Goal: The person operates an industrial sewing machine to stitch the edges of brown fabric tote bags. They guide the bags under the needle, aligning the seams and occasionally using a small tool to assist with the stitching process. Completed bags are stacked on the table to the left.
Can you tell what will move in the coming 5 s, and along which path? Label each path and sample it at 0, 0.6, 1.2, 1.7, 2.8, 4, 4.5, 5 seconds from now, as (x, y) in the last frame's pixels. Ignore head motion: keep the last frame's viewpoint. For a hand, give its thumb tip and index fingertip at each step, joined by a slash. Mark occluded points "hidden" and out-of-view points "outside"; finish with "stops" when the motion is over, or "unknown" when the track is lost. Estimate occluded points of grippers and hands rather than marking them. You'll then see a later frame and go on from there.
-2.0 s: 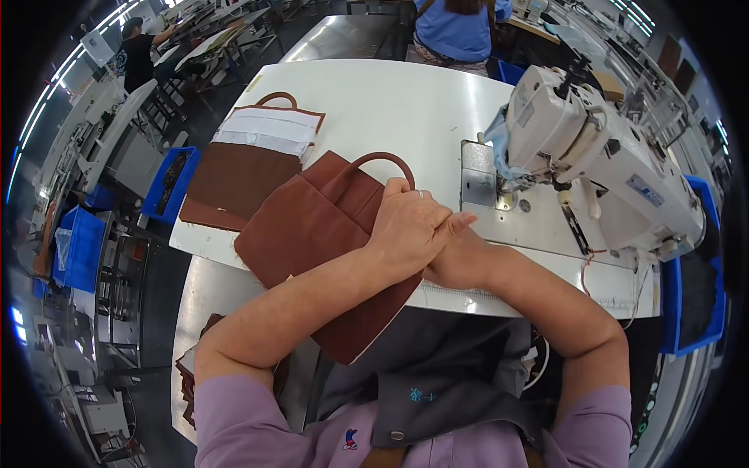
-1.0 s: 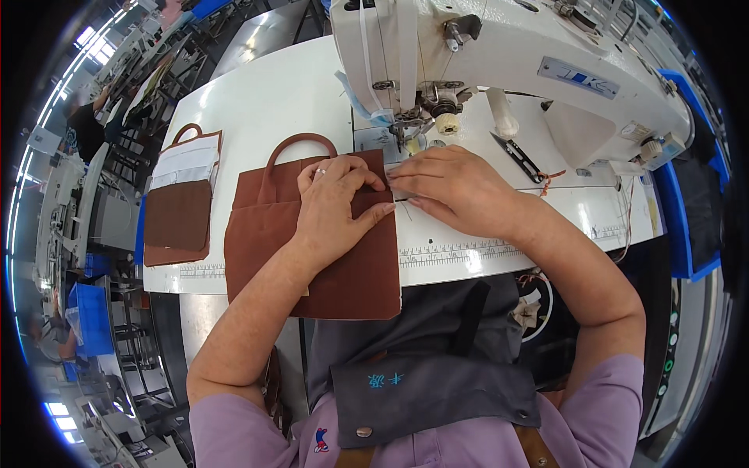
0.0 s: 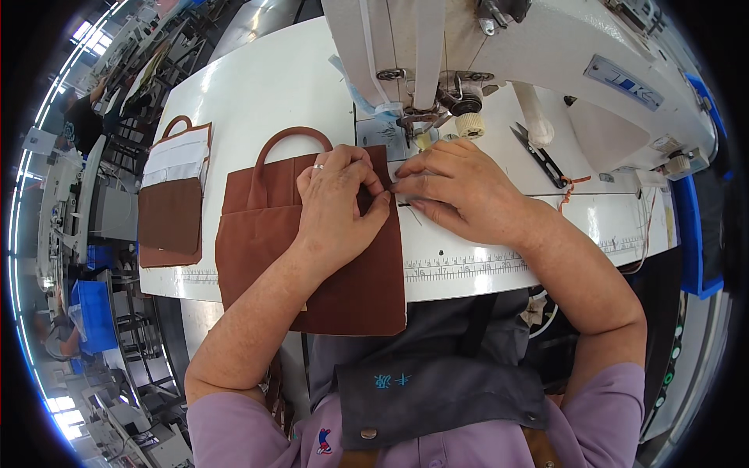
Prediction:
brown tote bag panel with handle: (311, 239) (311, 239) (326, 211) (325, 191) (326, 186) (324, 175) (322, 170) (322, 168)
left hand: (377, 200)/(371, 192) (385, 242)/(381, 203) (400, 192)/(398, 154) (399, 175)/(398, 139) (399, 171)/(397, 136) (403, 157)/(395, 128) (398, 149)/(395, 124) (391, 151)/(382, 117)
right hand: (418, 205)/(405, 192) (420, 210)/(405, 198) (429, 182)/(421, 161) (433, 166)/(424, 156) (428, 167)/(420, 148) (439, 143)/(444, 143) (443, 153)/(430, 134) (439, 153)/(432, 144)

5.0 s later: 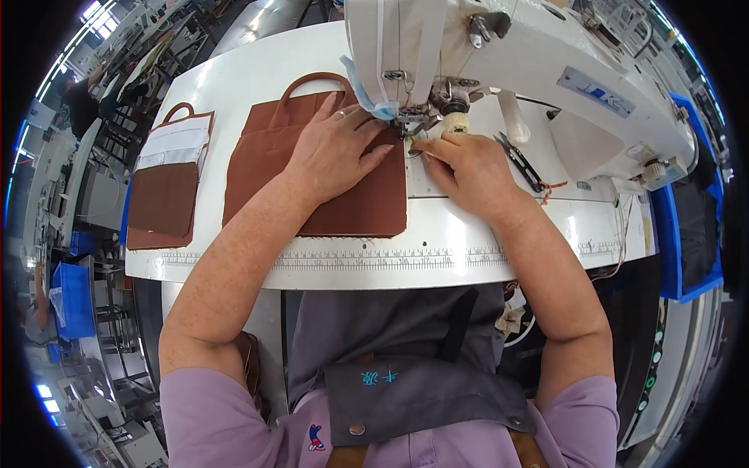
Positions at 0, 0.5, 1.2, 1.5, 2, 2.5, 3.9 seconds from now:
left hand: (383, 153)/(377, 121) (373, 221)/(381, 199) (360, 180)/(368, 152) (359, 203)/(395, 152) (348, 198)/(391, 158) (360, 205)/(393, 155) (351, 215)/(396, 168)
right hand: (428, 156)/(421, 148) (419, 177)/(413, 165) (409, 178)/(405, 164) (413, 182)/(416, 173) (419, 189)/(410, 169) (424, 181)/(418, 168) (427, 185)/(418, 169)

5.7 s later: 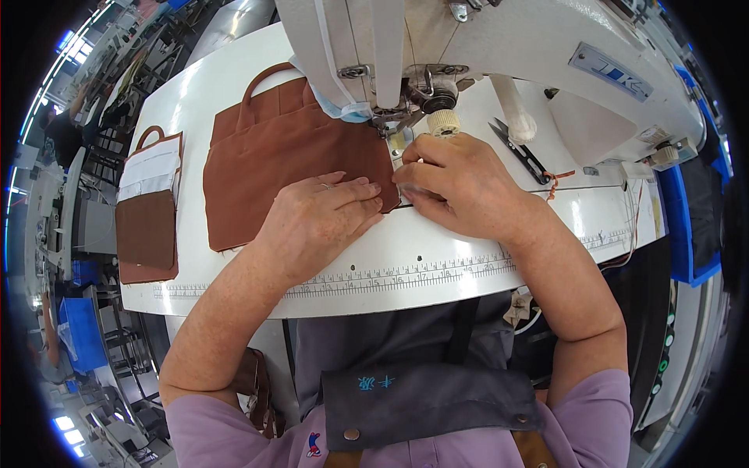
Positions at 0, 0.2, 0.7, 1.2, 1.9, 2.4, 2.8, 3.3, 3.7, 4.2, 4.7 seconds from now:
brown tote bag panel with handle: (298, 158) (295, 159) (293, 156) (288, 141) (277, 129) (287, 229) (287, 224) (294, 231) (312, 234) (316, 246) (313, 244)
left hand: (369, 217)/(373, 204) (367, 206)/(372, 200) (343, 211)/(382, 195) (344, 189)/(382, 180) (341, 151)/(369, 134) (361, 187)/(374, 150) (365, 190)/(377, 153) (376, 178)/(380, 145) (390, 164)/(382, 135) (406, 322)/(392, 234) (366, 307)/(372, 279)
right hand: (414, 191)/(408, 180) (412, 200)/(402, 186) (408, 203)/(408, 196) (408, 189)/(403, 179) (406, 177)/(400, 150) (402, 173)/(395, 149) (404, 174)/(395, 145) (405, 172)/(398, 146) (409, 163)/(404, 144) (433, 247)/(439, 230) (388, 315)/(389, 321)

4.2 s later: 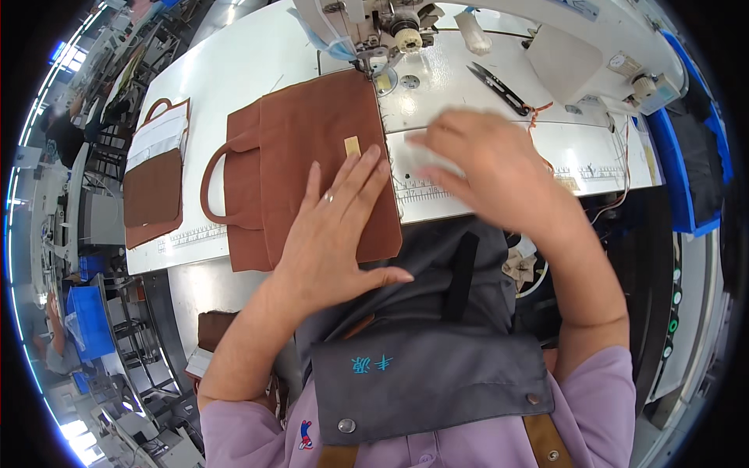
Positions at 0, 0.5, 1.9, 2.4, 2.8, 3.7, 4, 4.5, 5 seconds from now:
brown tote bag panel with handle: (314, 173) (310, 171) (307, 165) (312, 165) (312, 166) (301, 105) (300, 87) (298, 72) (294, 65)
left hand: (403, 251)/(384, 159) (362, 232)/(366, 200) (297, 220)/(304, 186) (307, 261)/(336, 217) (382, 211)/(391, 164) (364, 119)/(369, 90) (357, 94)/(359, 75) (360, 113)/(361, 93) (359, 106)/(366, 90)
right hand: (424, 170)/(429, 155) (385, 245)/(387, 255) (398, 245)/(392, 233) (407, 251)/(398, 238) (413, 250)/(403, 236) (403, 159)/(404, 149) (396, 132)/(398, 125) (389, 118)/(389, 108) (395, 113)/(387, 95)

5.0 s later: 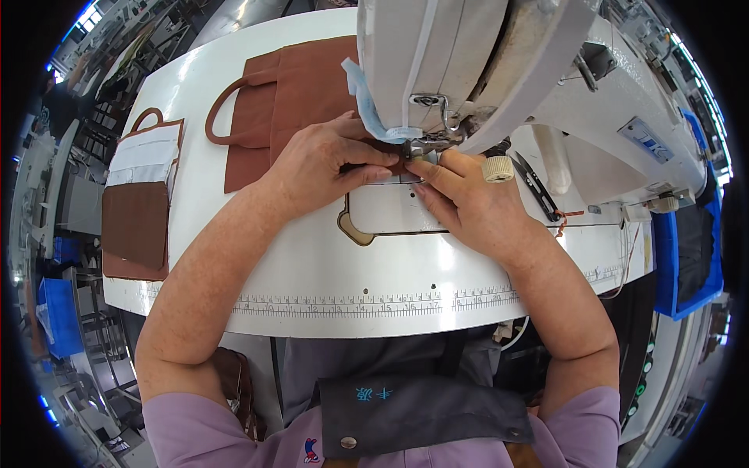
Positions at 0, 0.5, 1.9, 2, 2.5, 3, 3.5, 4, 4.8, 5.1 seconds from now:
brown tote bag panel with handle: (312, 110) (311, 112) (315, 250) (315, 250) (315, 232) (319, 231) (309, 190) (311, 168) stops
left hand: (380, 177)/(391, 158) (374, 166)/(390, 150) (399, 243)/(396, 191) (396, 238)/(396, 190) (389, 228)/(394, 175) (389, 273)/(403, 235) (381, 210)/(394, 183) (367, 187)/(392, 167) (363, 189)/(392, 173) (377, 207)/(393, 175)
right hand: (420, 193)/(415, 170) (422, 186)/(420, 171) (424, 185)/(415, 167) (423, 185)/(414, 167) (427, 184)/(418, 168) (435, 227)/(420, 218) (431, 196)/(417, 177) (428, 208)/(420, 196) (426, 212)/(434, 207) (426, 211)/(431, 206)

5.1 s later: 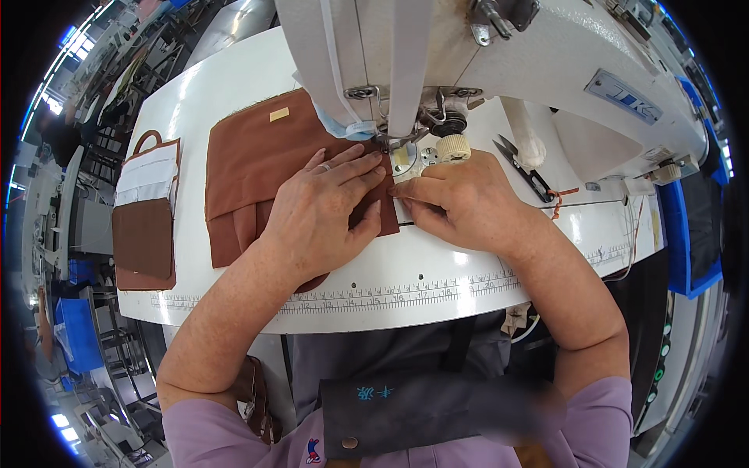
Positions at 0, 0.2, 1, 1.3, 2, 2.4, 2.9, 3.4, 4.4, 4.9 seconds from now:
brown tote bag panel with handle: (298, 173) (297, 162) (289, 144) (284, 205) (208, 294) (161, 351) (174, 382) (194, 363) (213, 381) (215, 385)
left hand: (365, 203)/(378, 170) (366, 189)/(377, 158) (349, 173)/(363, 145) (323, 299)/(340, 254) (83, 366)/(101, 342) (94, 400)/(108, 391) (114, 410)/(128, 405) (175, 371)/(171, 372) (208, 423)/(205, 417) (205, 400)/(198, 411)
right hand: (413, 202)/(418, 197) (414, 194)/(407, 184) (412, 177)/(405, 161) (414, 171)/(406, 159) (422, 164)/(410, 151) (433, 154)/(416, 140) (443, 141)/(426, 128) (452, 130)/(437, 118) stops

